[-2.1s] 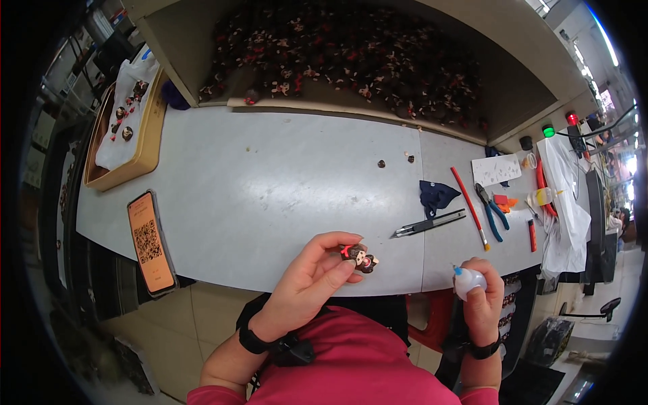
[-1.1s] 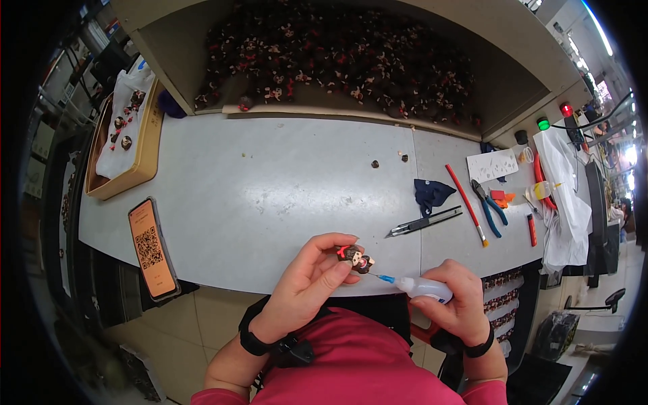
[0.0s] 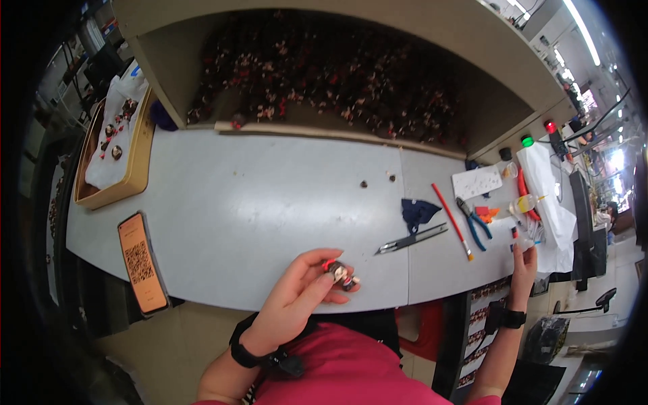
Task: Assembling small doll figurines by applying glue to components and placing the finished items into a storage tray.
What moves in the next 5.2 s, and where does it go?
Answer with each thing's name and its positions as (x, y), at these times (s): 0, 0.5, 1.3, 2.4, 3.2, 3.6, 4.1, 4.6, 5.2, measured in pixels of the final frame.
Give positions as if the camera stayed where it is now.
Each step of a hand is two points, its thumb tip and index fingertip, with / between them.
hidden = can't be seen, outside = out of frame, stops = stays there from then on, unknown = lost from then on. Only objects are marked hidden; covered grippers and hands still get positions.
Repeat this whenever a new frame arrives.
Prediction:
small brown doll figurine with red bow: (340, 274) (341, 279) (340, 287) stops
left hand: (326, 277)/(337, 253) (326, 282)/(337, 255) (327, 291)/(338, 263) stops
right hand: (519, 245)/(521, 239) (527, 253)/(532, 248) (418, 171)/(405, 157) (415, 172)/(415, 168) (405, 167)/(397, 160) (407, 163)/(406, 161) (393, 169)/(393, 166) (398, 171)/(397, 170) (404, 158)/(401, 155)

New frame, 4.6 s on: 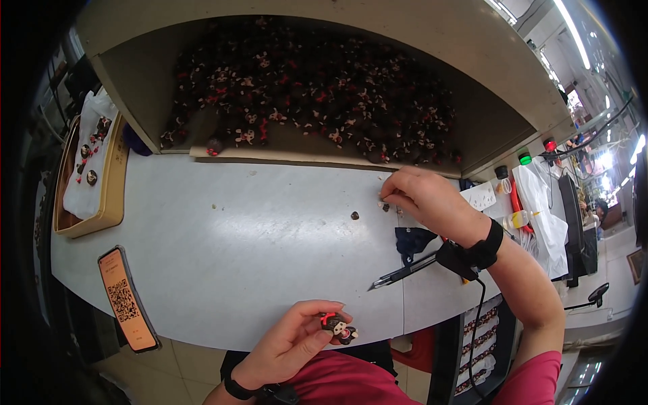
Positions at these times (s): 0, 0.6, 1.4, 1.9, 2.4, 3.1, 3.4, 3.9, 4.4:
small brown doll figurine with red bow: (339, 327) (340, 327) (342, 328) (336, 324) (334, 324) (335, 325) (336, 324) (324, 319) (294, 305)
tiny doll limb piece: hidden hidden (427, 222) (422, 284) (425, 240) hidden hidden hidden hidden
right hand: (393, 197)/(392, 195) (399, 182)/(396, 179) (431, 228)/(430, 220) (434, 285)/(419, 276) (436, 243)/(429, 234) (409, 210)/(409, 208) (413, 216)/(411, 217) (423, 278)/(419, 268) (546, 285)/(542, 281)

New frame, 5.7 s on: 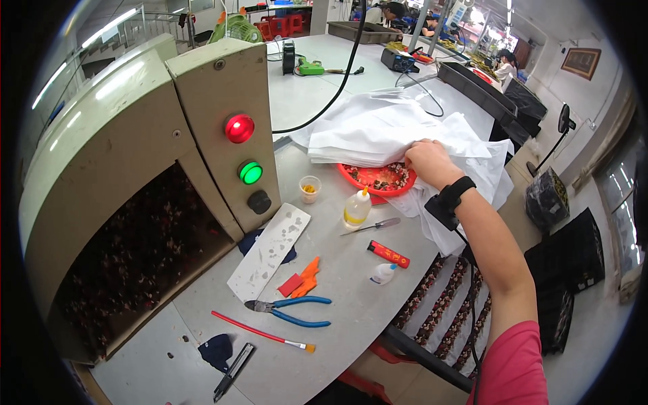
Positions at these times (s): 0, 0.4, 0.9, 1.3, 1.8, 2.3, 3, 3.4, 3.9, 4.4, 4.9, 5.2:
left hand: outside/(168, 400) outside/(168, 402) outside/(166, 402) outside/(166, 401) outside/(165, 400) outside/(165, 400) outside/(166, 401) outside/(169, 398) outside/(174, 400) outside outside outside
right hand: (414, 166)/(410, 165) (405, 164)/(402, 164) (405, 170)/(403, 168) (404, 167)/(403, 165) (403, 169)/(403, 166) (406, 165)/(400, 166) (407, 169)/(407, 168) (420, 179)/(425, 176) (370, 359)/(359, 353) outside outside outside

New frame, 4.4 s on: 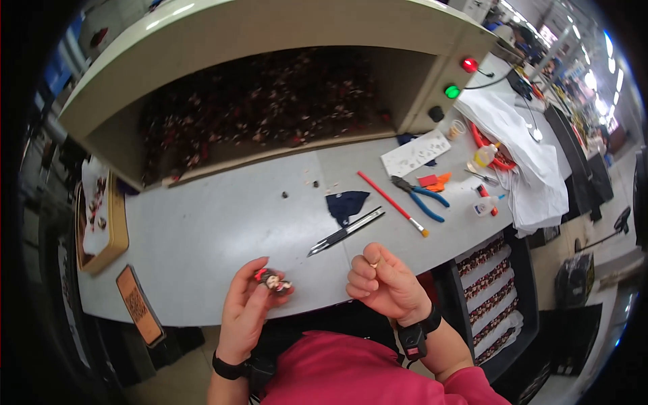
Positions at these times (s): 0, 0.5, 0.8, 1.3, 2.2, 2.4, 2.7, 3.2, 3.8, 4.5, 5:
small brown doll figurine with red bow: (273, 282) (301, 296) (310, 291) (307, 285) (310, 284) (306, 284) (303, 283) (305, 280) (294, 280) (261, 276) hidden
tiny doll limb piece: (374, 264) (351, 286) (348, 291) (326, 295) (322, 293) (317, 297) (317, 294) hidden hidden hidden hidden
left hand: (262, 284)/(261, 257) (296, 309)/(293, 271) (304, 307)/(303, 268) (303, 297)/(303, 261) (308, 298)/(309, 267) (304, 297)/(308, 266) (297, 294)/(301, 254) (301, 294)/(302, 258) (291, 288)/(286, 259) (258, 281)/(254, 251) (254, 283)/(247, 256)
right hand: (380, 260)/(373, 263) (355, 278)/(354, 285) (349, 286)/(349, 290) (332, 294)/(326, 293) (326, 294)/(323, 289) (324, 297)/(322, 289) (325, 296)/(320, 289) (322, 300)/(318, 289) (372, 236)/(370, 226) (518, 204)/(517, 201) (512, 159)/(509, 158)

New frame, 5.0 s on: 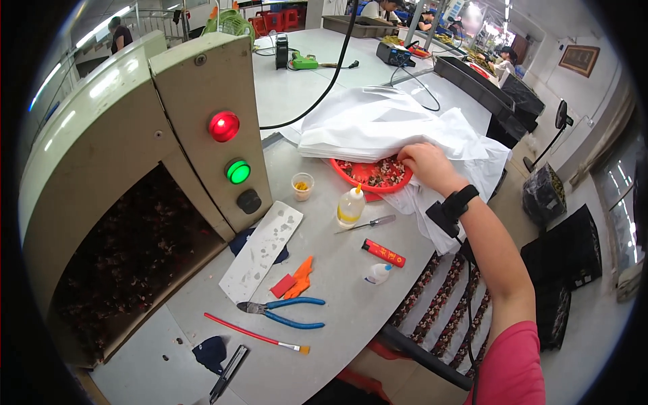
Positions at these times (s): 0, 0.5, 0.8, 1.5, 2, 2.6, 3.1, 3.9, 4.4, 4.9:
left hand: outside/(179, 402) outside/(180, 403) outside/(181, 404) outside/(183, 403) outside/(195, 401) outside/(204, 398) outside outside outside outside
right hand: (406, 159)/(402, 159) (407, 161)/(406, 159) (401, 163)/(403, 163) (407, 159)/(406, 155) (441, 195)/(438, 189) (297, 400)/(295, 392) outside outside stops

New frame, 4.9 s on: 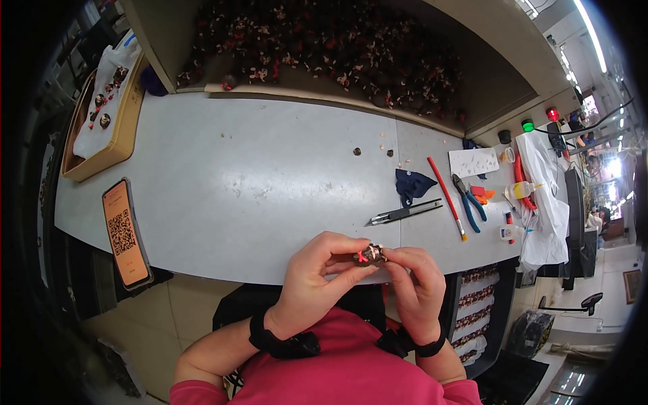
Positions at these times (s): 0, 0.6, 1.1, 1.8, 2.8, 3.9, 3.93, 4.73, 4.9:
small brown doll figurine with red bow: (370, 256) (371, 256) (370, 251) (368, 248) (371, 255) (363, 247) stops
tiny doll limb piece: (384, 255) (383, 253) (382, 253) (388, 255) (386, 255) (364, 262) (363, 262) (369, 256) (367, 253)
left hand: (364, 270)/(363, 247) (367, 268)/(369, 247) (363, 268)/(367, 239) (364, 264)/(366, 229) (371, 267)/(364, 241) (354, 258)/(367, 217) (354, 257)/(367, 217) (354, 251)/(365, 223) (350, 249)/(363, 218)
right hand: (386, 265)/(391, 253) (390, 258)/(385, 249) (390, 259)/(389, 249) (391, 263)/(392, 250) (388, 262)/(393, 253) (380, 267)/(379, 256) (378, 267)/(377, 256) (378, 268)/(379, 260) (384, 258)/(387, 251)

